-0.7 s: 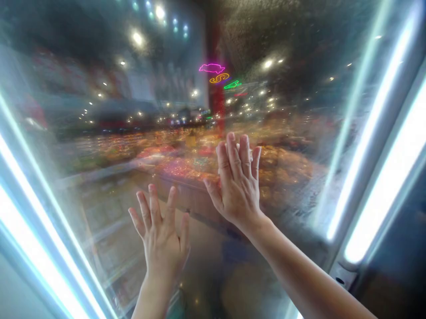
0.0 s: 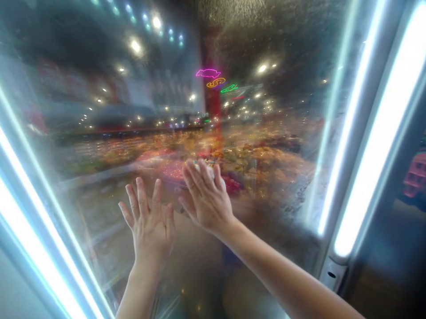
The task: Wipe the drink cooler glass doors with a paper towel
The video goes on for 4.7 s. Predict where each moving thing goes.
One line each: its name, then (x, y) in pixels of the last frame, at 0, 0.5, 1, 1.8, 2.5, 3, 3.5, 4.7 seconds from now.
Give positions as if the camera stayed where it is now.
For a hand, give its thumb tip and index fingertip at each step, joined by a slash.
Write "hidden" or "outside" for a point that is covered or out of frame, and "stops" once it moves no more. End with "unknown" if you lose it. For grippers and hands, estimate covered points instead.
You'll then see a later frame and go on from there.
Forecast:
white paper towel: (204, 173) (254, 156) (307, 176) (235, 160) (208, 180) (229, 139) (269, 113) (254, 177)
left hand: (168, 206)/(157, 181) (171, 204)/(159, 177) (178, 227)/(168, 201) (173, 230)/(165, 207) (173, 210)/(167, 184) (174, 217)/(162, 191) (183, 221)/(175, 195) (202, 220)/(191, 192)
right hand: (181, 198)/(183, 168) (216, 183)/(237, 151) (265, 197)/(300, 166) (207, 191)/(216, 159) (193, 227)/(178, 183) (205, 221)/(192, 161) (210, 195)/(216, 129) (214, 205)/(236, 169)

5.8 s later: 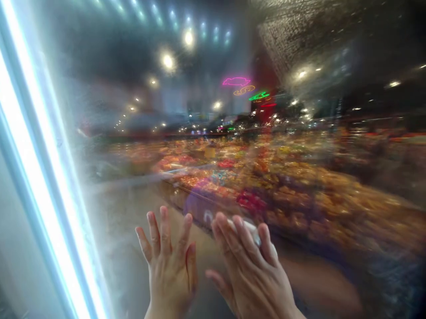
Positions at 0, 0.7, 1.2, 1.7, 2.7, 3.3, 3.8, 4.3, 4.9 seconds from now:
white paper towel: (246, 232) (233, 229) (256, 192) (377, 216) (312, 94) (224, 156) (176, 177) (165, 161) (261, 90)
left hand: (183, 242)/(187, 217) (179, 254)/(178, 230) (177, 237)/(173, 214) (169, 244)/(164, 227) (201, 182)/(201, 153) (197, 184)/(198, 158) (157, 198)/(152, 174) (148, 201)/(144, 177) (206, 188)/(210, 157)
right hand: (205, 265)/(215, 224) (190, 261)/(187, 222) (212, 224)/(225, 180) (312, 226)/(357, 199) (255, 157)/(265, 105) (219, 201)/(205, 153) (180, 215)/(158, 177) (167, 199)/(144, 166) (228, 144)/(229, 94)

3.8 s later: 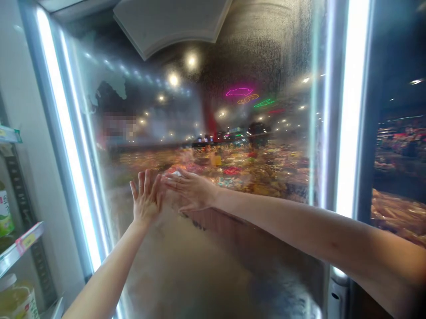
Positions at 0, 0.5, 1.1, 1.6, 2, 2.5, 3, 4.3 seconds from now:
white paper towel: (175, 177) (167, 166) (228, 122) (254, 126) (292, 141) (238, 138) (151, 145) (116, 182)
left hand: (162, 193)/(159, 175) (156, 194)/(153, 177) (195, 185)/(195, 165) (289, 153)/(263, 115) (289, 146)/(301, 114) (242, 146)/(247, 122) (163, 157)/(154, 139) (125, 187)/(113, 173)
right hand: (177, 204)/(162, 178) (169, 193)/(153, 170) (209, 155)/(208, 124) (245, 159)/(245, 122) (311, 152)/(343, 110) (289, 171)/(305, 136) (218, 180)/(222, 155) (216, 182)/(226, 153)

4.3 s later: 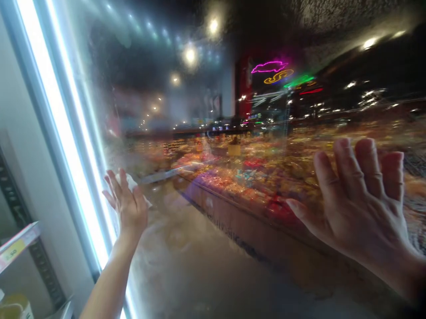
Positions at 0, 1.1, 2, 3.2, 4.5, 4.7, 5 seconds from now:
white paper towel: (129, 188) (337, 270) (318, 292) (164, 261) (219, 278) (230, 227) (259, 268)
left hand: (141, 194)/(124, 175) (343, 274)/(356, 252) (302, 275)/(320, 254) (167, 254)/(158, 238) (219, 272)/(224, 256) (237, 249)/(248, 229) (260, 270)/(280, 253)
right hand: (293, 198)/(323, 146) (423, 313)/outside (395, 287)/outside (199, 260)/(197, 241) (247, 261)/(246, 243) (270, 262)/(277, 241) (292, 266)/(309, 246)

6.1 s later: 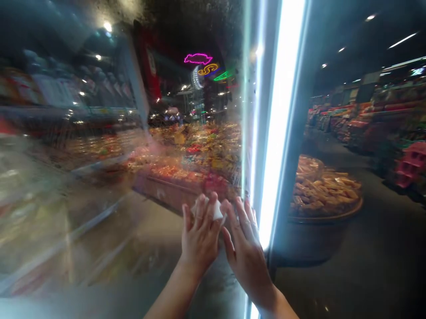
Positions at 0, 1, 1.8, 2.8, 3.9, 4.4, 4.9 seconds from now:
white paper towel: (212, 210) (31, 308) (77, 307) (193, 230) (68, 234) outside outside
left hand: (213, 232)/(223, 213) (37, 295)/outside (85, 290)/(54, 289) (199, 247)/(199, 231) (79, 229)/(53, 211) outside outside
right hand: (226, 233)/(227, 211) (118, 278)/(107, 266) (119, 278)/(104, 267) (217, 259)/(213, 242) (92, 227)/(69, 207) (36, 189)/(0, 161) (29, 153)/outside

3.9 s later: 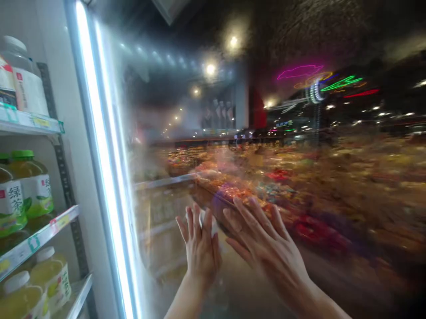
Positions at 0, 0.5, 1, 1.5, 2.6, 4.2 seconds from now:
white paper towel: (205, 222) (150, 157) (160, 122) (263, 131) outside (133, 167)
left hand: (207, 220)/(202, 199) (159, 168)/(149, 150) (178, 135)/(173, 110) (259, 125)/(276, 83) outside (139, 175)/(130, 160)
right hand: (231, 226)/(226, 202) (206, 179)/(196, 155) (214, 152)/(205, 123) (313, 146)/(300, 94) unknown

